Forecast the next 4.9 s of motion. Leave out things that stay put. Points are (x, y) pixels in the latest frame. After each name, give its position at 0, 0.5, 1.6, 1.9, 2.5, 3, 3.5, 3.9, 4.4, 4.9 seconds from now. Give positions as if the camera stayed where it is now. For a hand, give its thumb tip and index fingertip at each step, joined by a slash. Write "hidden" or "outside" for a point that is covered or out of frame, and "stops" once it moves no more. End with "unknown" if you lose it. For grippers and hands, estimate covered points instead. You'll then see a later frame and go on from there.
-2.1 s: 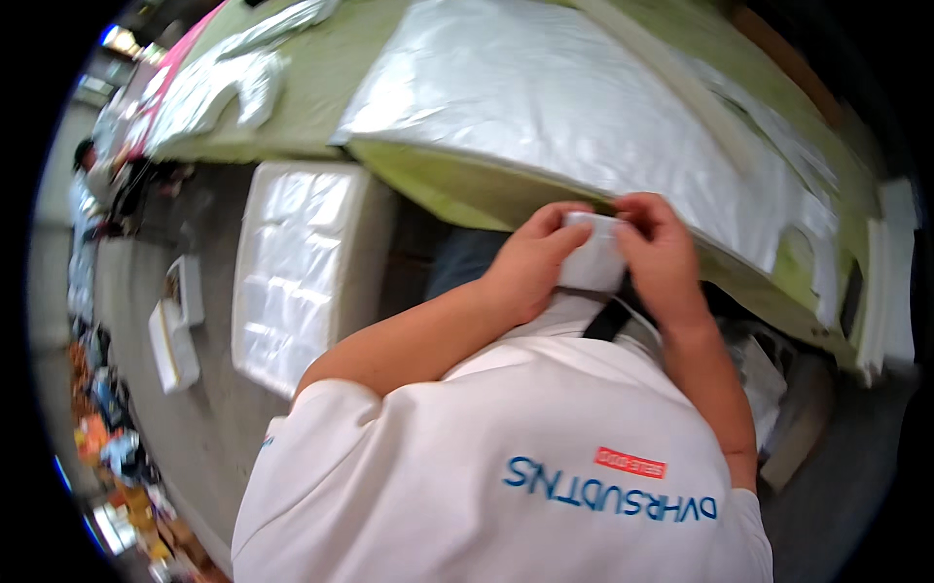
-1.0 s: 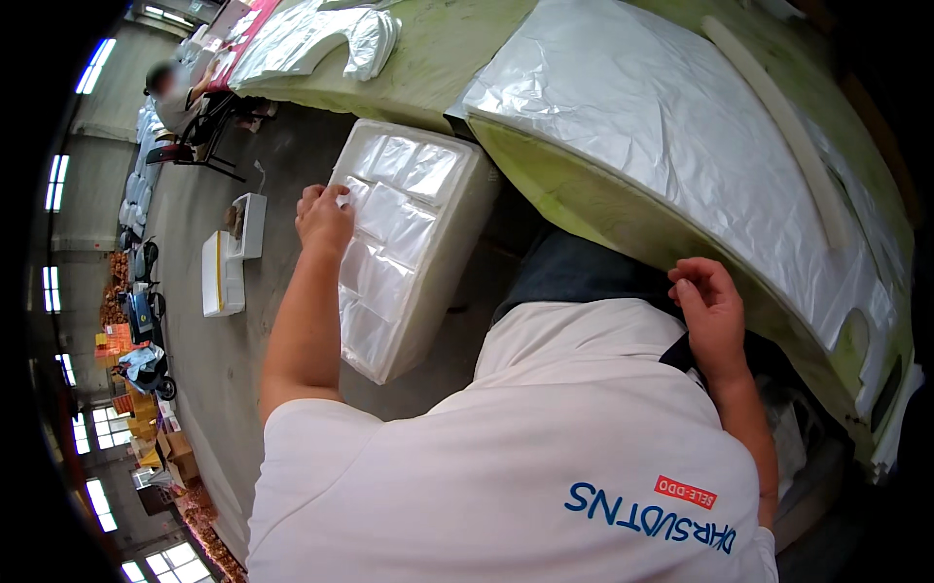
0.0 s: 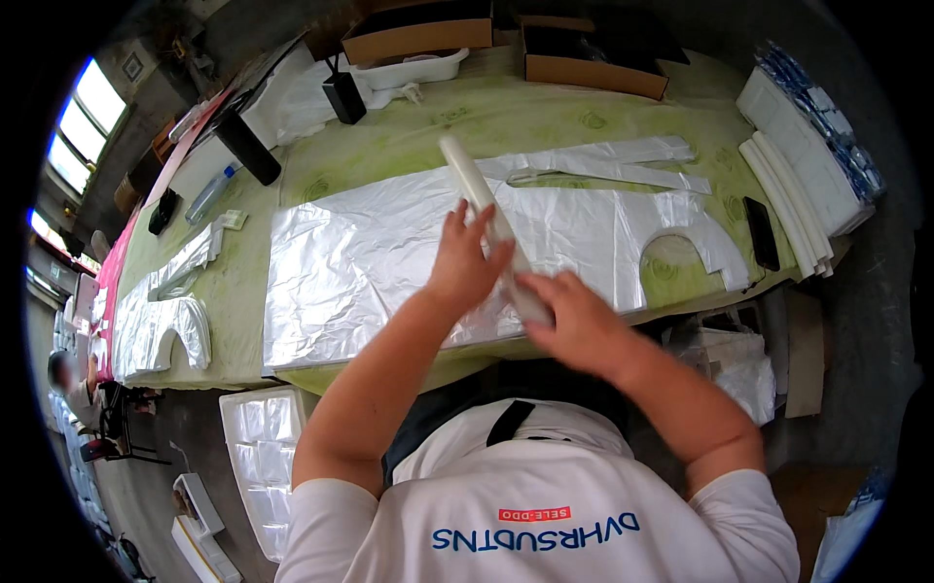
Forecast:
long off-white rolling tube: (493, 226) (493, 274) (478, 278) (478, 278) (478, 278) (478, 278) (470, 274) (425, 284) (408, 282) (361, 295)
thin white plastic apron: (467, 262) (467, 262) (509, 263) (510, 258) (458, 259) (433, 259) (445, 259) (416, 268) (409, 257) (370, 269)
left hand: (505, 248)/(486, 210) (555, 284)/(559, 242) (581, 263)/(570, 260) (613, 215)/(583, 195) (353, 220)/(347, 208) (452, 288)/(448, 256) (448, 248)/(458, 213) (428, 298)/(428, 268) (351, 272)/(351, 243) (350, 309)/(343, 309)
right hand: (535, 326)/(527, 278) (534, 378)/(538, 329) (613, 273)/(614, 250) (617, 234)/(610, 192) (647, 212)/(652, 186) (640, 228)/(639, 208) (480, 349)/(468, 332) (501, 258)/(503, 217) (381, 344)/(362, 303) (460, 374)/(447, 365)

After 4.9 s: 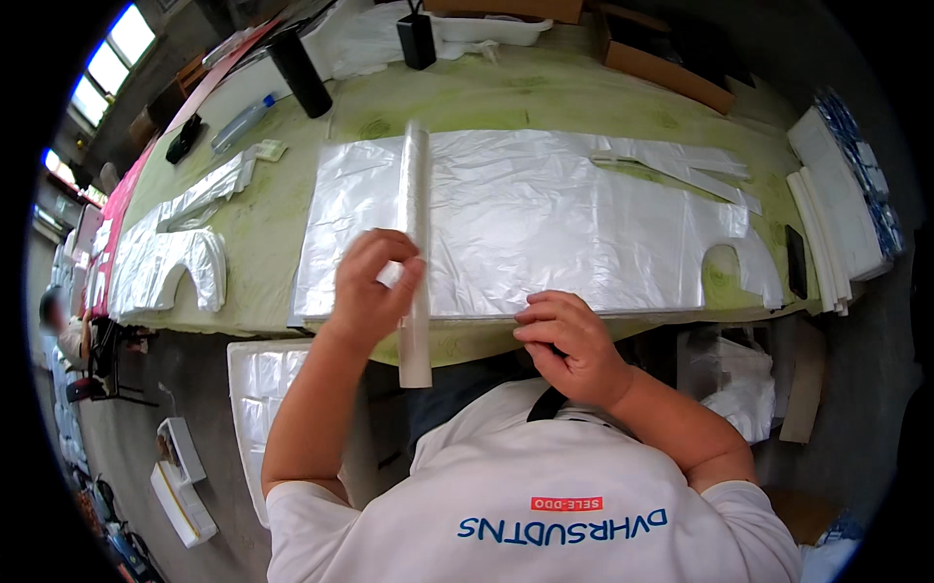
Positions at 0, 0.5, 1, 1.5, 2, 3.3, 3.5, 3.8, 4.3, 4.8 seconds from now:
long off-white rolling tube: (416, 251) (367, 250) (366, 246) (325, 234) (288, 238) (530, 289) (541, 297) (547, 306) (540, 294) (657, 419)
thin white plastic apron: (409, 226) (363, 237) (355, 223) (325, 218) (293, 215) (526, 275) (535, 284) (543, 292) (530, 277) (507, 253)
left hand: (418, 264)/(410, 262) (353, 275)/(341, 241) (355, 254)/(352, 231) (337, 244)/(290, 207) (294, 252)/(272, 231) (506, 318)/(490, 265) (479, 202)/(439, 167) (481, 206)/(450, 194) (451, 173)/(450, 181) (456, 160)/(440, 145)
right hand: (531, 348)/(523, 337) (533, 365)/(526, 357) (538, 367)/(529, 363) (540, 372)/(532, 364) (544, 374)/(537, 366) (588, 385)/(576, 323) (603, 397)/(592, 335) (615, 405)/(602, 346) (613, 403)/(611, 330) (698, 475)/(701, 444)

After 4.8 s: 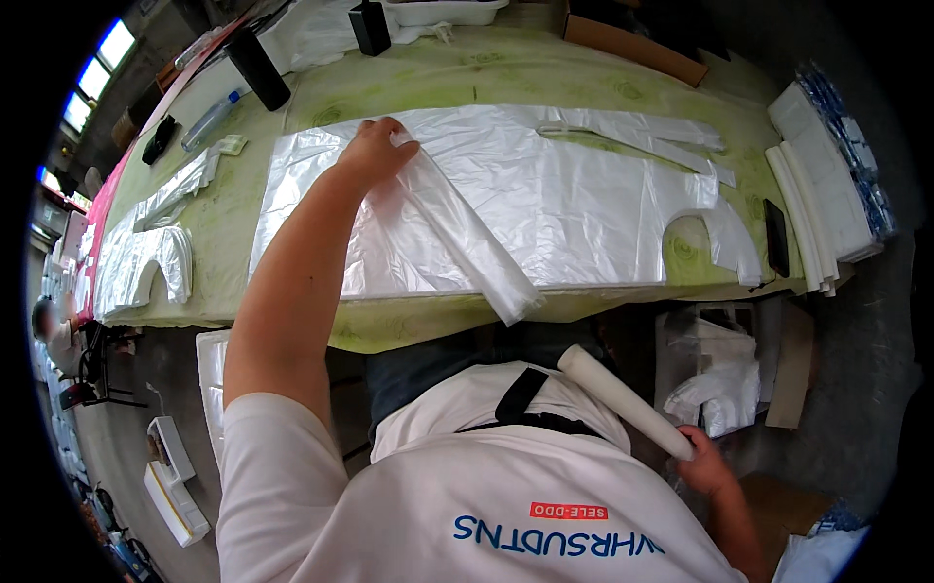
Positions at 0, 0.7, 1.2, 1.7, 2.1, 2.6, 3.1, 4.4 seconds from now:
long off-white rolling tube: (628, 404) (490, 226) (530, 159) stops
thin white plastic apron: (460, 233) (457, 271) (465, 278) (441, 218) (448, 232) (449, 227) (485, 242) (450, 255)
left hand: (404, 142)/(390, 129) (451, 320)/(490, 286) (472, 328)/(500, 295) (442, 273)/(401, 206) (477, 277)/(458, 198) (423, 253)/(389, 210) (472, 274)/(461, 226) (443, 291)/(388, 214)
right hand: (674, 464)/(677, 430) (596, 252)/(589, 210) (510, 311)/(491, 269) (460, 249)/(470, 247) (467, 246)/(474, 216) (473, 256)/(479, 220) (478, 274)/(483, 228) (470, 269)/(469, 259)

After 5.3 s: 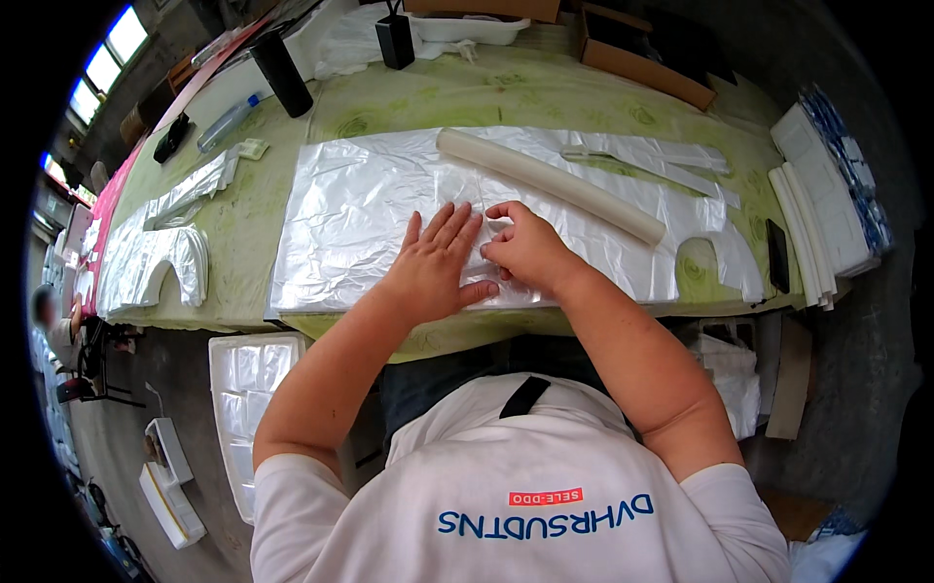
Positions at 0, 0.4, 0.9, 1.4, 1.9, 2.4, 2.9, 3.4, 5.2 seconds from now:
thin white plastic apron: (474, 248) (491, 285) (495, 264) (486, 250) (485, 244) (492, 357) (494, 365) (498, 356) (265, 502)
left hand: (489, 286)/(476, 214) (459, 324)/(501, 277) (468, 280)/(453, 215) (472, 265)/(466, 210) (497, 326)/(485, 279) (481, 333)/(486, 326) (472, 358)/(468, 336) (491, 360)/(491, 346) (286, 517)/(272, 507)
right hand: (486, 252)/(489, 220) (522, 325)/(516, 295) (511, 276)/(514, 265) (508, 261)/(517, 258) (509, 256)/(507, 223) (512, 344)/(515, 311) (507, 338)/(509, 323) (510, 341)/(510, 316) (504, 341)/(497, 329)

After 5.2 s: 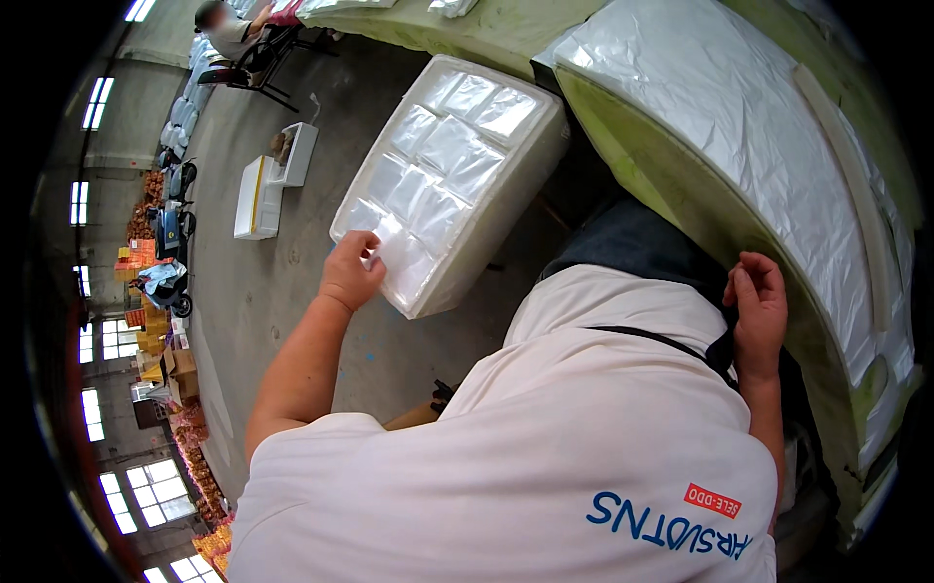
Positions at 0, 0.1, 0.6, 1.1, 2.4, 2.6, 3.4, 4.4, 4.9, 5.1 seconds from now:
long off-white rolling tube: (864, 189) (864, 189) (864, 189) (864, 189) (864, 189) (864, 189) (864, 189) (840, 241) stops
thin white plastic apron: (368, 230) (370, 228) (383, 185) (389, 185) hidden hidden hidden hidden hidden hidden
thin white plastic apron: (759, 138) (759, 138) (759, 138) (759, 138) (759, 138) (759, 138) (759, 138) (759, 138) (759, 138) (811, 244)
left hand: (376, 257)/(371, 240) (348, 229)/(341, 217) (372, 181)/(369, 169) (387, 187)/(382, 174) (433, 159)/(424, 139) (431, 149)/(416, 127) (474, 120)/(446, 89) (819, 285)/(851, 243) (841, 332)/(856, 321) (846, 323)/(847, 309)
right hand: (738, 271)/(739, 255) (737, 271)/(738, 255) (739, 271)/(739, 256) (737, 271)/(738, 256) (878, 356)/(886, 346) (888, 358)/(896, 348) (876, 339)/(893, 320) (784, 337)/(811, 310) (792, 355)/(810, 332) (793, 366)/(808, 347)

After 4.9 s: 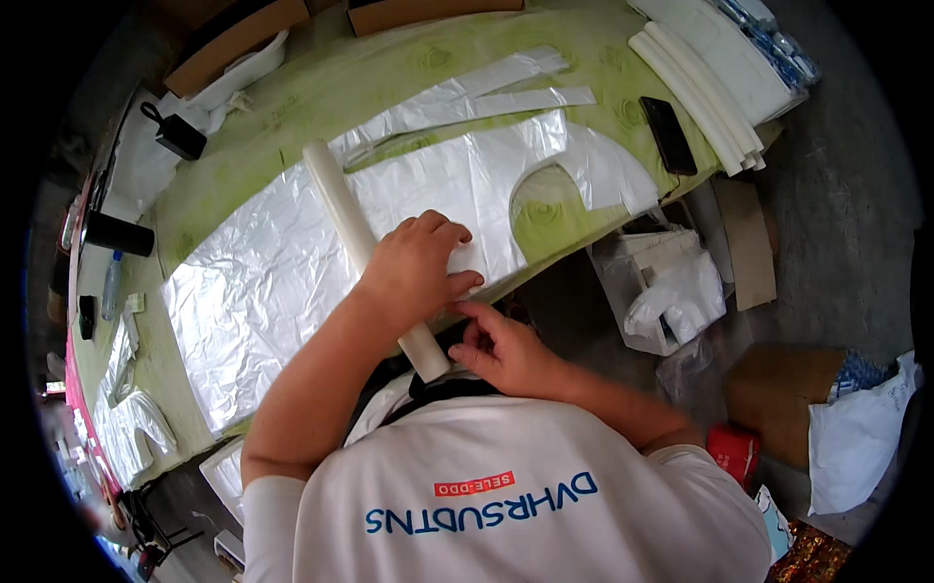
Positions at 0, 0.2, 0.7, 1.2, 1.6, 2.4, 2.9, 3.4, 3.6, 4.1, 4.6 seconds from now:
long off-white rolling tube: (371, 259) (371, 259) (371, 259) (371, 259) (371, 259) (361, 259) (336, 277) (315, 288) stops
thin white plastic apron: (409, 233) (407, 236) (415, 217) (423, 213) (350, 258) (347, 257) (334, 260) (312, 259) (320, 254) (317, 261) (315, 260)
left hand: (463, 272)/(462, 241) (462, 252)/(454, 240) (443, 243)/(432, 231) (358, 152)/(351, 136) (229, 281)/(214, 270) (355, 270)/(339, 221) (369, 294)/(352, 253) (328, 316)/(309, 267) stops
right hand: (454, 358)/(453, 311) (469, 352)/(466, 316) (493, 171)/(498, 131) (480, 181)/(489, 130) (504, 160)/(527, 120) (406, 359)/(380, 334) (397, 299)/(379, 270) (427, 120)/(445, 90) (603, 89)/(632, 78) (429, 200)/(431, 153) (366, 248)/(342, 200)

